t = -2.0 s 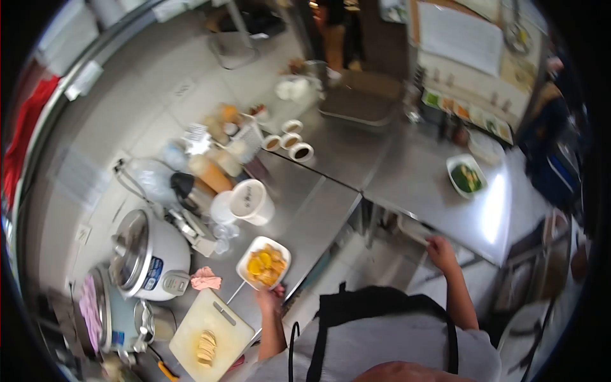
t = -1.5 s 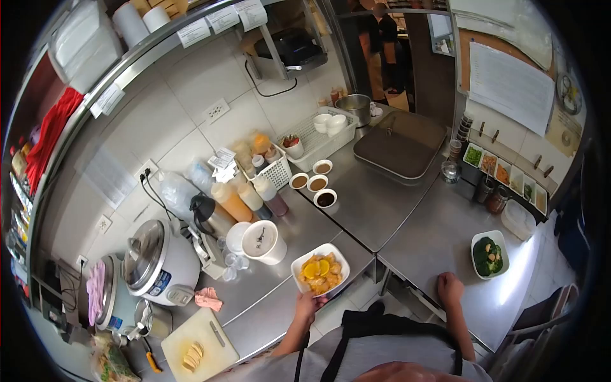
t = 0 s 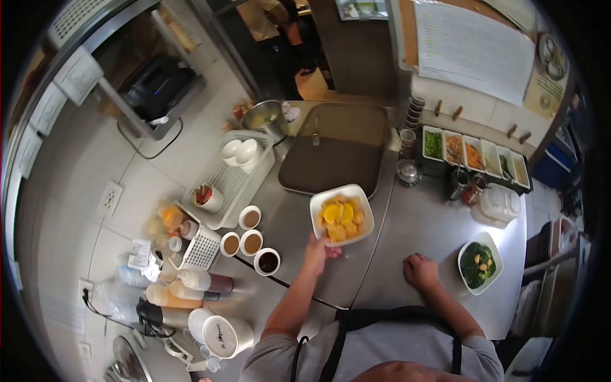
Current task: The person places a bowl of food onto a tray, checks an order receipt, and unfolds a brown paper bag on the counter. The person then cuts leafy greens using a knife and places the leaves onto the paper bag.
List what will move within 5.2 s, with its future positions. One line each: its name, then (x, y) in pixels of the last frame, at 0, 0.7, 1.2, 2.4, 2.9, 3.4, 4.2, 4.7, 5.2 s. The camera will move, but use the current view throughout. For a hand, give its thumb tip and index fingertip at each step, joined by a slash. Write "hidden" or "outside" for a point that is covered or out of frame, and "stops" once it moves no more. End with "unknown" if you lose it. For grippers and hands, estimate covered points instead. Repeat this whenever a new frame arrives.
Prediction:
white square bowl of food with orange slices: (341, 216) (348, 167) stops
white order receipt: (79, 75) (79, 75) (88, 79) (353, 248) (345, 250) (347, 252) (97, 85) (84, 63) hidden
left hand: (327, 236)/(330, 232) (289, 147)/(290, 155) (70, 85)/(74, 86) (350, 266)/(345, 254) (346, 267)/(341, 249) (349, 269)/(340, 250) (88, 114)/(83, 100) (71, 85)/(64, 81) (236, 225)/(242, 218)
right hand: (408, 263)/(408, 263) (409, 263)/(408, 263) (408, 263)/(409, 263) (365, 281)/(362, 261) (357, 267)/(352, 259) (388, 246)/(383, 240) stops

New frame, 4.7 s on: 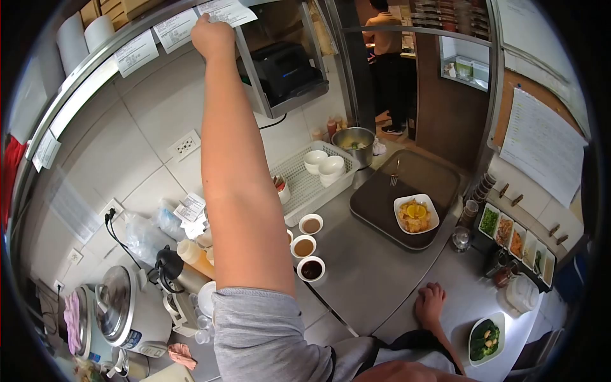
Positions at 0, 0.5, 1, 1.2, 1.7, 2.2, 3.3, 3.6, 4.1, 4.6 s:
small fork: hidden hidden hidden hidden hidden hidden outside (375, 296) (392, 259) (404, 227)
left hand: (216, 23)/(207, 15) (321, 222)/(328, 219) outside outside outside outside outside (366, 293)/(365, 295) (408, 235)/(410, 234) (404, 272)/(404, 272)
right hand: (422, 298)/(423, 293) (420, 297)/(422, 291) (419, 300)/(417, 292) (421, 304)/(420, 295) (428, 312)/(427, 302) (429, 311)/(427, 302) (425, 316)/(427, 308) stops

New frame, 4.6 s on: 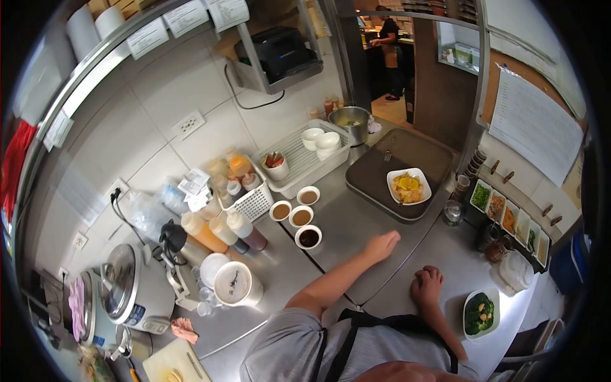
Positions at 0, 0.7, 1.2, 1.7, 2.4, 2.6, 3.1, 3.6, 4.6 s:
white cutting board with yellow slices: (176, 365) (176, 365) (176, 365) (176, 365) (183, 372) (186, 373) (188, 369) (195, 363) (163, 377)
clear plastic bag of leafy greens: (95, 366) (95, 366) (95, 366) (95, 366) (95, 366) (95, 366) (95, 366) (95, 366) (102, 381)
left hand: (397, 238)/(397, 239) (296, 354)/(308, 349) outside outside outside outside outside outside outside
right hand: (418, 282)/(420, 276) (418, 281)/(419, 275) (416, 275)/(418, 266) (221, 379)/(213, 371) (201, 372)/(194, 366) (203, 373)/(194, 366) (214, 364)/(207, 356) (195, 357)/(193, 351) outside

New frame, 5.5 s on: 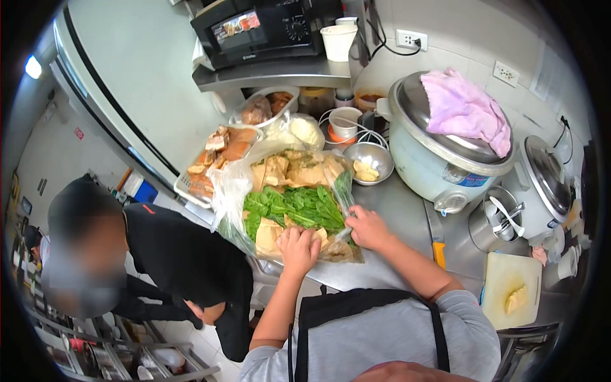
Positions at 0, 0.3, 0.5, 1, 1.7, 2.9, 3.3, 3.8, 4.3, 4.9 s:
clear plastic bag of leafy greens: (289, 202) (292, 199) (293, 203) (299, 203) (313, 214) stops
brown paper bag: hidden hidden hidden hidden hidden hidden hidden outside outside (413, 195)
knife with orange handle: (437, 243) (437, 243) (437, 243) (437, 243) (437, 243) (437, 243) (437, 243) (437, 243) (437, 243) (443, 267)
left hand: (318, 241)/(313, 230) (317, 240)/(312, 231) (316, 241)/(310, 232) (318, 240)/(312, 233) (287, 155)/(282, 144) outside outside outside outside (389, 228)/(381, 227)
right hand: (357, 230)/(351, 227) (360, 233)/(351, 228) (373, 241)/(363, 225) (403, 266)/(401, 256) (407, 264)/(405, 258) (405, 259)/(410, 254) (406, 259)/(411, 254) (406, 260)/(410, 255) (406, 261)/(410, 257) (440, 283)/(450, 275)

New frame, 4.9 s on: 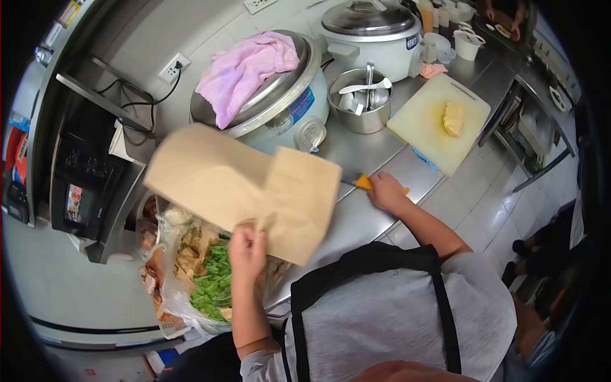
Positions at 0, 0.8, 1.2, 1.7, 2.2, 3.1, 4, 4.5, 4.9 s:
brown paper bag: (246, 191) (326, 198) (340, 203) (280, 202) (337, 187) (332, 188) (337, 197) (363, 205) (374, 201)
knife with orange handle: (360, 180) (436, 145) (436, 140) stops
left hand: (259, 229)/(252, 237) (345, 221)/(343, 218) (353, 232)/(352, 229) (333, 237)/(331, 232) (371, 229)/(356, 211) (357, 226)/(341, 209) (361, 209)/(361, 207) (401, 210)/(403, 199) (421, 211)/(422, 208)
right hand: (371, 194)/(371, 179) (443, 164)/(449, 153) (375, 179)/(376, 170) (366, 198)/(366, 191) (380, 193)/(384, 184) (365, 219)/(356, 199) (388, 214)/(391, 207) (413, 210)/(413, 207) (424, 211)/(426, 214)

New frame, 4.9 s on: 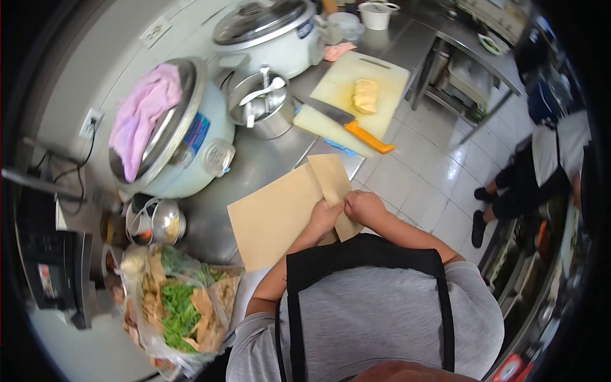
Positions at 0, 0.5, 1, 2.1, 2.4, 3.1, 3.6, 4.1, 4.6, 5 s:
brown paper bag: (291, 207) (297, 211) (303, 214) (320, 217) (322, 218) (338, 211) (334, 222) (329, 217) stops
left hand: (343, 203)/(346, 199) (345, 226)/(349, 222) (345, 236)/(347, 231) (355, 247)/(357, 242) (355, 246)/(356, 242) (354, 256)/(349, 250) (357, 255)/(359, 250) (357, 255)/(359, 252) (357, 253)/(356, 251) (357, 254)/(352, 252)
right hand: (347, 202)/(352, 204) (351, 226)/(352, 224) (356, 235)/(360, 236) (366, 246)/(370, 246) (359, 248)/(364, 246) (378, 244)/(382, 241) (378, 268)/(391, 258) (369, 263)/(375, 257) (371, 256)/(375, 252) (371, 256)/(375, 252)

